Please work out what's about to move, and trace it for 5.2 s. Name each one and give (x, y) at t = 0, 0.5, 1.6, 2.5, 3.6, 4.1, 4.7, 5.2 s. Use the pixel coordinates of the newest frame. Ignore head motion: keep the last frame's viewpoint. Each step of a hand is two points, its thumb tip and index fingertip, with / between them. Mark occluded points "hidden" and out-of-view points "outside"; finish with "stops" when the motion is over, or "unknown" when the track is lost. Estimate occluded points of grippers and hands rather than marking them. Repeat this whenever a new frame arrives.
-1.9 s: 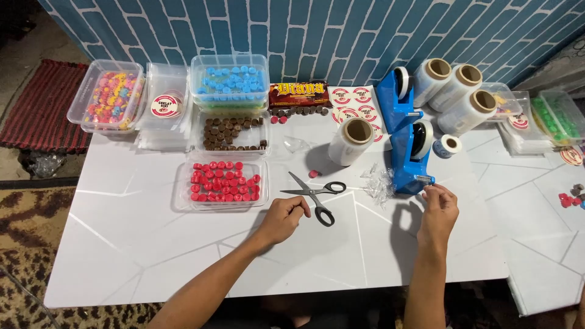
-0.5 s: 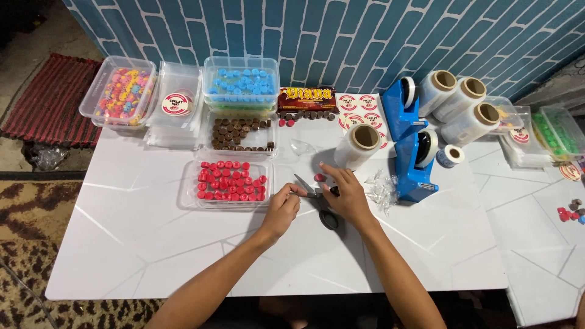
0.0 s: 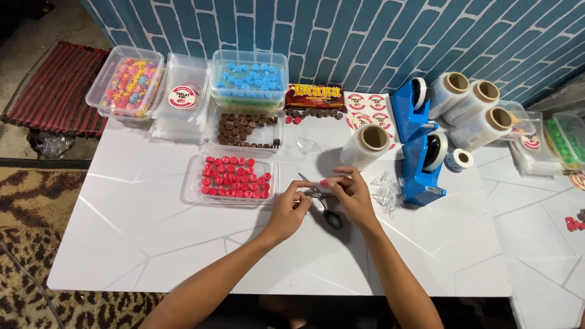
red round candy: (324, 183) (317, 195) (318, 195) (319, 195) (319, 194) (319, 196) stops
left hand: (307, 199)/(314, 188) (315, 201)/(316, 192) (321, 204)/(316, 194) (320, 200)/(318, 192) (320, 199)/(317, 192) (321, 200)/(319, 193) stops
right hand: (330, 183)/(333, 171) (324, 192)/(327, 186) (322, 198)/(330, 172) (330, 197)/(327, 193) (325, 196)/(322, 193) (322, 199)/(323, 194) (320, 201)/(323, 192) (331, 196)/(329, 188)

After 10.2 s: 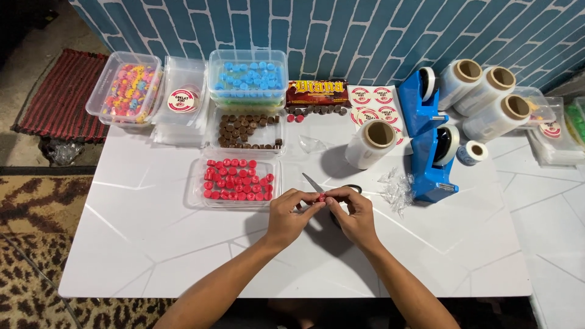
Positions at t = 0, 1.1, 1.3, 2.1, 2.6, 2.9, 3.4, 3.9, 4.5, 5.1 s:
red round candy: (321, 197) (323, 198) (326, 201) (325, 202) (327, 201) (327, 201) (327, 201) (329, 197) (328, 203) (307, 117)
left hand: (323, 203)/(319, 197) (322, 204)/(325, 191) (323, 205)/(327, 195) (325, 206)/(326, 199) (325, 205)/(323, 202) (324, 204)/(323, 199) (326, 204)/(326, 197) (326, 206)/(325, 197) (326, 207)/(327, 198) (306, 121)/(309, 116)

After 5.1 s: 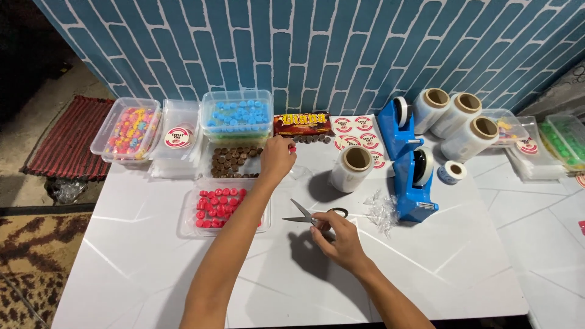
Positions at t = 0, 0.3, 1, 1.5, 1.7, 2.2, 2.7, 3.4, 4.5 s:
small clear plastic film piece: (301, 173) (301, 173) (301, 173) (299, 185) (298, 191) (295, 209) (306, 226) (303, 232) (299, 239)
left hand: (292, 152)/(294, 147) (287, 149)/(291, 152) (288, 148)/(293, 148) (310, 178)/(310, 168) (305, 173)/(305, 172) (297, 210)/(295, 207) (301, 225)/(299, 223) (299, 224)/(299, 221) (297, 227)/(300, 219)
right hand: (312, 228)/(312, 218) (308, 236)/(307, 227) (309, 235)/(308, 227) (306, 236)/(304, 228) (309, 234)/(307, 226) (320, 223)/(324, 212) (314, 220)/(317, 209) (315, 224)/(313, 215) (317, 234)/(318, 232)

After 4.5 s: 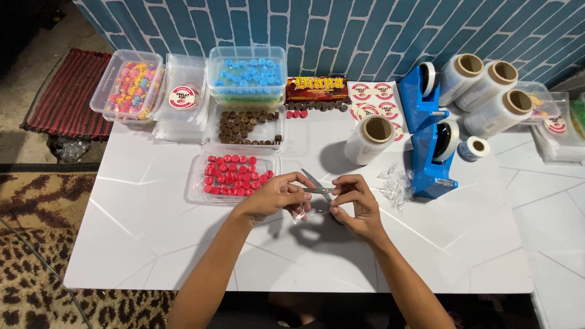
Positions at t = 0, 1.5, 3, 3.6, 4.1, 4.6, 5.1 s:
small clear plastic film piece: (309, 209) (321, 199) (312, 199) (313, 204) (317, 200) (324, 195) (317, 198)
left hand: (311, 198)/(314, 189) (315, 195)/(316, 192) (309, 191)/(311, 183) (311, 189)/(312, 185) (312, 186)/(306, 180) (315, 188)/(319, 176) (312, 186)/(311, 192)
right hand: (331, 207)/(332, 204) (335, 193)/(336, 190) (317, 207)/(316, 188) (322, 200)/(315, 200) (326, 198)/(323, 199) (339, 193)/(335, 195) (325, 199)/(320, 197)

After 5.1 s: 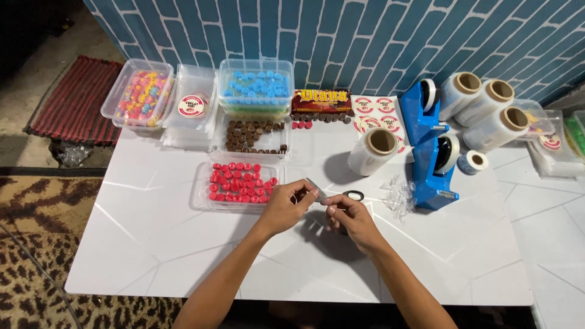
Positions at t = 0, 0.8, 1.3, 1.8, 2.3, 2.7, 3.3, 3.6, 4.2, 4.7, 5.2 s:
small clear plastic film piece: (321, 207) (322, 205) (321, 200) (319, 193) (317, 196) (321, 198) (318, 199) (318, 199) (317, 201) (323, 196) (319, 200)
red round candy: hidden hidden hidden hidden (285, 172) (318, 201) (312, 199) (315, 198) (316, 200) (323, 192) (319, 196)
left hand: (318, 195)/(316, 200) (310, 206)/(308, 181) (258, 173)/(255, 171) (260, 170)/(251, 166) (285, 176)/(284, 172) (320, 204)/(315, 198) (312, 202)/(310, 199) (314, 201)/(314, 200) (315, 206)/(313, 201) (321, 209)/(309, 186) (312, 199)/(314, 193)
right hand: (329, 208)/(324, 206) (332, 203)/(327, 201) (328, 194)/(325, 191) (328, 183)/(324, 181) (326, 188)/(323, 186) (327, 191)/(323, 189) (323, 196)/(318, 194) (323, 196)/(318, 194) (317, 200)/(314, 194) (328, 194)/(328, 180) (324, 198)/(327, 182)

